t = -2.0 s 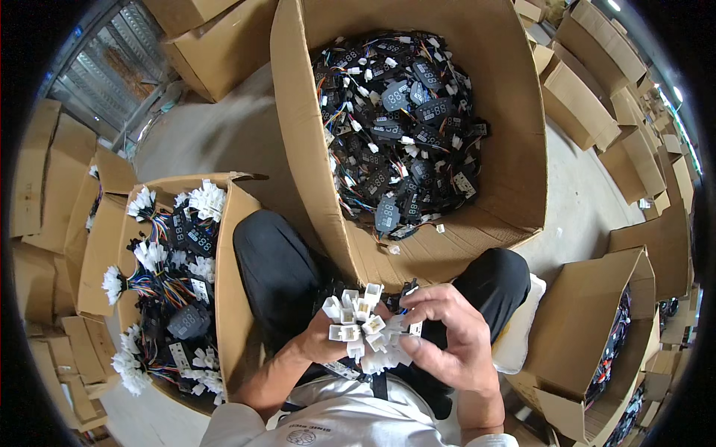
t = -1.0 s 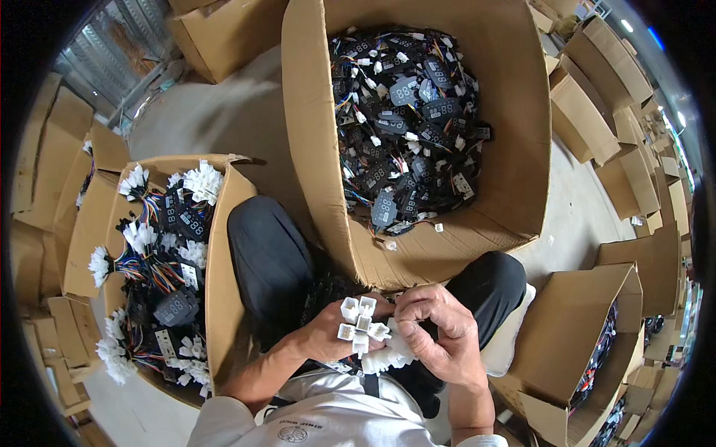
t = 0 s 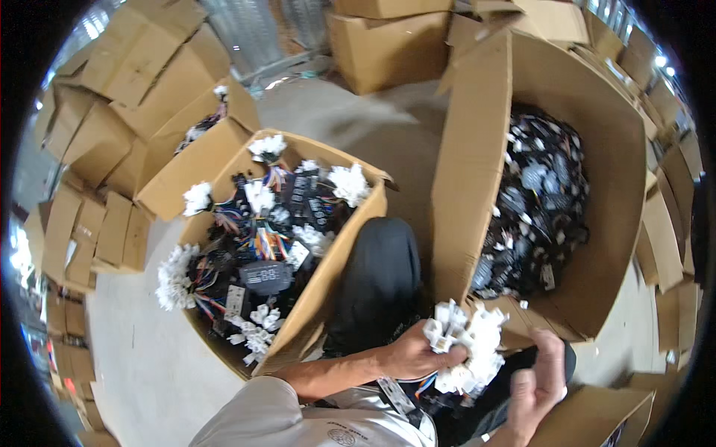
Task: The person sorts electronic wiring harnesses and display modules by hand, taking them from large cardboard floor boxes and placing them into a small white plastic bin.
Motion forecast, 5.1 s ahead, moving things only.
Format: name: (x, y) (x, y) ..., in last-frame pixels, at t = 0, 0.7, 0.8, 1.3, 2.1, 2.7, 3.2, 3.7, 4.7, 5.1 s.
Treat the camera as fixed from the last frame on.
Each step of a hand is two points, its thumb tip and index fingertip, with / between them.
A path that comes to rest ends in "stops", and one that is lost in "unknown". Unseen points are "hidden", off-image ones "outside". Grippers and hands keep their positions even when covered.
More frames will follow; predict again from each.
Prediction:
bundle of display wiring harnesses with white connectors: (456, 352) (215, 177) (223, 184) (221, 199) stops
bundle of display wiring harnesses with white connectors: hidden hidden hidden hidden hidden hidden (567, 156) (548, 185) (533, 125) (560, 157)
left hand: (456, 360)/(470, 335) (193, 135)/(194, 132) (200, 149)/(200, 148) (497, 328)/(508, 305) (572, 435)/(579, 425) (566, 311)/(568, 305) (567, 304)/(570, 297) (573, 296)/(573, 290) (541, 126)/(549, 144) (567, 157)/(566, 180)
right hand: (521, 370)/(536, 335) (503, 348)/(500, 344) (500, 348)/(495, 344) (486, 353)/(485, 346) (525, 295)/(521, 291) (490, 264)/(494, 263) (560, 155)/(572, 151) (542, 204)/(542, 198) (503, 294)/(516, 278) (518, 278)/(519, 271)

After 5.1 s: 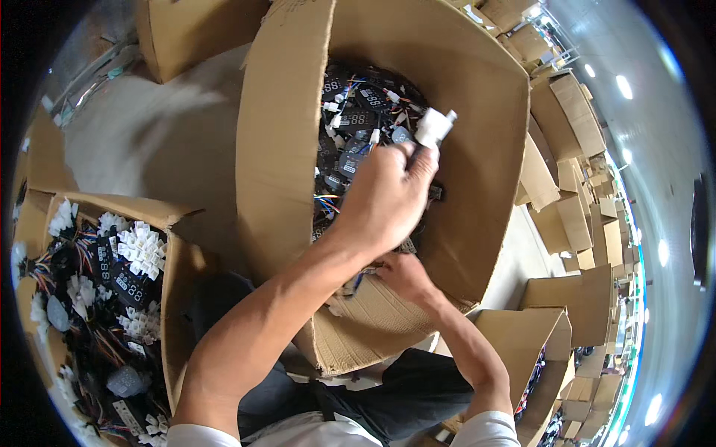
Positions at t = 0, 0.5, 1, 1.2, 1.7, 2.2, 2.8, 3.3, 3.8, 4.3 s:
bundle of display wiring harnesses with white connectors: (420, 148) (417, 140) (410, 137) (419, 148) (421, 156) (428, 156) (429, 157) (442, 191) (437, 169) (418, 154)
left hand: (433, 151)/(429, 177) (429, 140)/(415, 163) (420, 132)/(407, 144) (427, 146)/(418, 157) (432, 156)/(422, 159) (439, 158)/(428, 161) (441, 160)/(426, 173) (464, 194)/(455, 208) (465, 178)/(461, 169) (451, 161)/(433, 177)
right hand: (377, 268)/(376, 258) (427, 173)/(419, 170) (352, 236)/(362, 232) (345, 239)/(352, 237) (332, 233)/(343, 226) (336, 235)/(347, 227) (454, 213)/(460, 198) (475, 159)/(462, 159) (349, 279)/(348, 272) (336, 319)/(317, 316)

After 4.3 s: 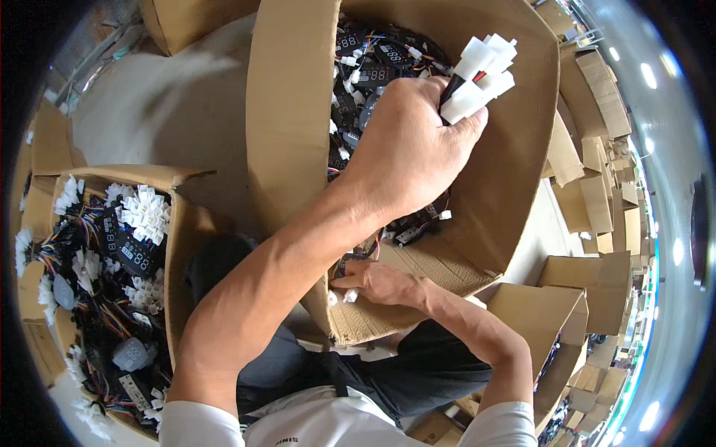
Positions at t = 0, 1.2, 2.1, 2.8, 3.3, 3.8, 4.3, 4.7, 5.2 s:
bundle of display wiring harnesses with white connectors: (453, 101) (469, 145) (456, 120) (447, 106) (447, 104) (457, 179) (473, 199) (468, 199) (439, 171)
left hand: (490, 109)/(470, 128) (498, 159)/(481, 176) (449, 128)/(444, 126) (453, 102)/(443, 112) (471, 110)/(457, 107) (469, 184)/(467, 176) (489, 210)/(487, 205) (495, 206)/(490, 209) (470, 172)/(468, 173)
right hand: (355, 285)/(334, 281) (517, 135)/(472, 135) (401, 191)/(397, 179) (429, 221)/(438, 201) (345, 284)/(349, 268) (468, 237)/(467, 228) (504, 234)/(503, 220) (515, 189)/(512, 174) (571, 167)/(544, 130)

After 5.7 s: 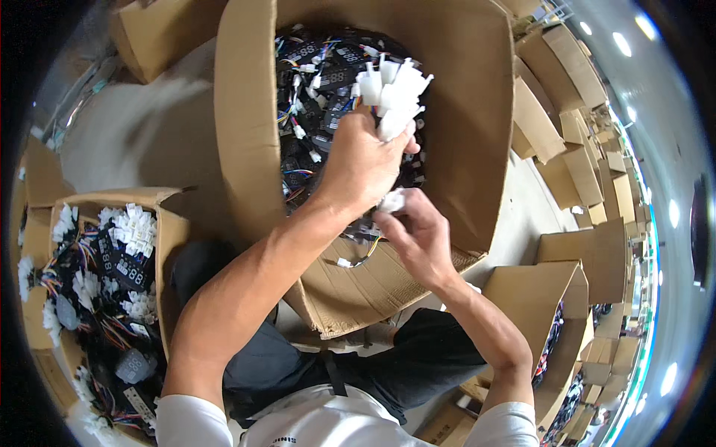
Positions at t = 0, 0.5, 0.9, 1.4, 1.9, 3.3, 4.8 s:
bundle of display wiring harnesses with white connectors: (383, 125) (354, 88) (363, 84) (407, 120) (352, 89) (378, 85) (331, 94)
left hand: (410, 120)/(411, 126) (379, 75)/(380, 76) (387, 79)/(386, 84) (435, 124)/(436, 119) (384, 70)/(377, 91) (401, 87)/(389, 76) (375, 51)/(370, 63)
right hand: (382, 220)/(385, 211) (365, 244)/(366, 241) (392, 225)/(389, 223) (438, 118)/(429, 121) (401, 233)/(396, 230) (438, 190)/(441, 189) (417, 146)/(412, 154)

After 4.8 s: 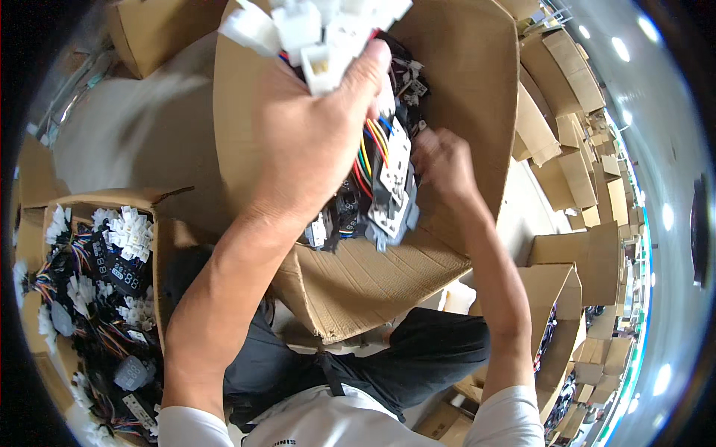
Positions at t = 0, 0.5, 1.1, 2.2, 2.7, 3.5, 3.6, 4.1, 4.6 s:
bundle of display wiring harnesses with white connectors: (349, 101) (332, 90) (349, 88) (428, 185) (413, 166) (402, 123) (380, 120) (423, 155) (383, 155)
left hand: (399, 58)/(391, 69) (377, 63)/(370, 71) (387, 70)/(386, 91) (449, 186)/(463, 171) (414, 175)/(431, 146) (416, 129)/(421, 96) (403, 125)/(404, 95) (440, 158)/(450, 132) (407, 153)/(404, 125)
right hand: (421, 150)/(415, 158) (379, 213)/(379, 204) (392, 187)/(392, 196) (465, 207)/(463, 188) (411, 195)/(411, 178) (403, 213)/(409, 212) (399, 215)/(403, 216) (458, 216)/(460, 210) (441, 137)/(414, 116)

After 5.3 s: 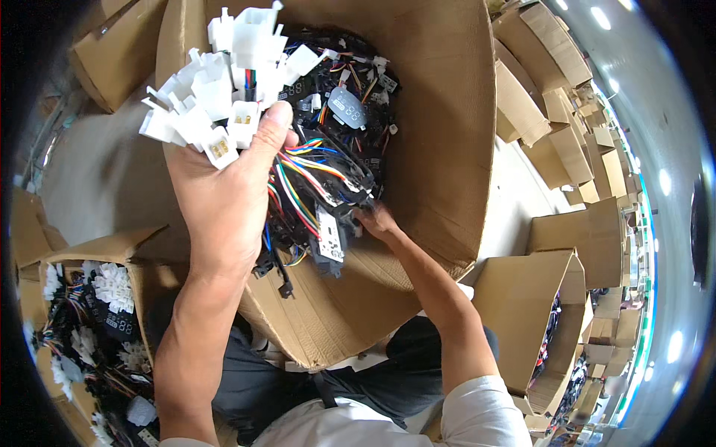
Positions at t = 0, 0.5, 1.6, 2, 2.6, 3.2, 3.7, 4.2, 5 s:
bundle of display wiring harnesses with white connectors: (257, 134) (261, 140) (364, 215) (379, 229) (396, 266) (394, 316) (399, 361) (394, 401) (385, 322)
left hand: (286, 107)/(278, 94) (295, 102)/(288, 90) (393, 217)/(395, 186) (404, 241)/(411, 208) (413, 292)/(428, 240) (401, 312)/(406, 257) (398, 333)/(389, 284) (401, 404)/(405, 355) (387, 309)/(405, 268)
right hand: (357, 211)/(363, 207) (424, 214)/(429, 218) (447, 198)/(457, 220) (437, 150)/(413, 187) (516, 168)/(457, 153) (479, 270)/(429, 245) (463, 392)/(476, 331) (391, 427)/(404, 387) (387, 352)/(425, 305)

